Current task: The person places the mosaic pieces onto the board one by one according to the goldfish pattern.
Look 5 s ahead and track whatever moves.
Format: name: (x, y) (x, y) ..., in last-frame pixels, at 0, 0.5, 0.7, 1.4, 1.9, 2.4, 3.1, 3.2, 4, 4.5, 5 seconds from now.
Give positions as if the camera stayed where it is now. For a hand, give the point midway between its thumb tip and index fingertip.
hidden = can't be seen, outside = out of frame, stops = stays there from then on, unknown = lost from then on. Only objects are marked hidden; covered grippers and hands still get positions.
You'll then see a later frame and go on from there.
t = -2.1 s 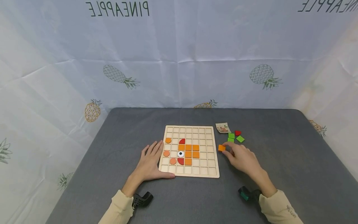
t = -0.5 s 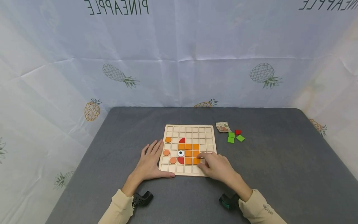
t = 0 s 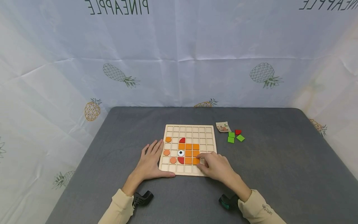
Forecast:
right hand: (197, 164) (198, 164) (198, 163) (199, 161) (207, 155) (223, 143) (238, 132) (238, 133) (239, 134) stops

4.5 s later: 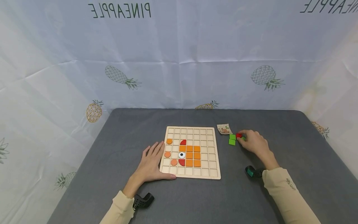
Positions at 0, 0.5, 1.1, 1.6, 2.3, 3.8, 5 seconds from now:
red quarter-circle tile: (239, 135) (237, 136) (236, 136) (236, 137) (226, 141) (205, 163) (205, 163)
right hand: (240, 137) (238, 137) (237, 137) (236, 138) (225, 144) (204, 166) (204, 165)

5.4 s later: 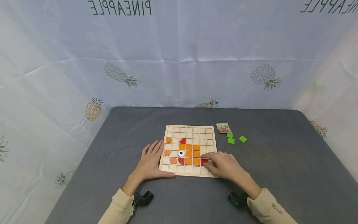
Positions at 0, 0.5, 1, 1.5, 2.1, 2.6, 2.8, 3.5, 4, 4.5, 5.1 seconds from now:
green square tile: (231, 141) (231, 141) (231, 141) (231, 140) (230, 141) (221, 140) (215, 140) (204, 141) stops
right hand: (203, 163) (220, 147) (230, 141) (233, 142) (233, 144) (222, 143) (217, 143) (205, 144) stops

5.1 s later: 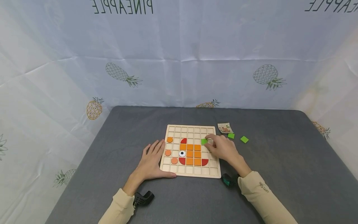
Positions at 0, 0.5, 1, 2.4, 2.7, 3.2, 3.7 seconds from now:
green square tile: (244, 139) (244, 139) (244, 139) (241, 137) (235, 135) (222, 135) (212, 138)
right hand: (206, 143) (222, 139) (246, 139) (243, 139) (237, 136) (223, 136) (212, 139)

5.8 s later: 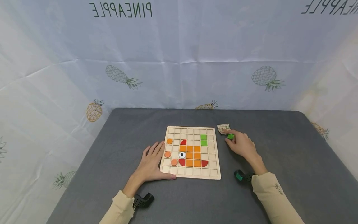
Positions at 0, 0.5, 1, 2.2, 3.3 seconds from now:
green square tile: (230, 136) (231, 137) (231, 137) (219, 140) (212, 143)
right hand: (227, 136) (232, 137) (234, 138) (222, 141) (214, 144)

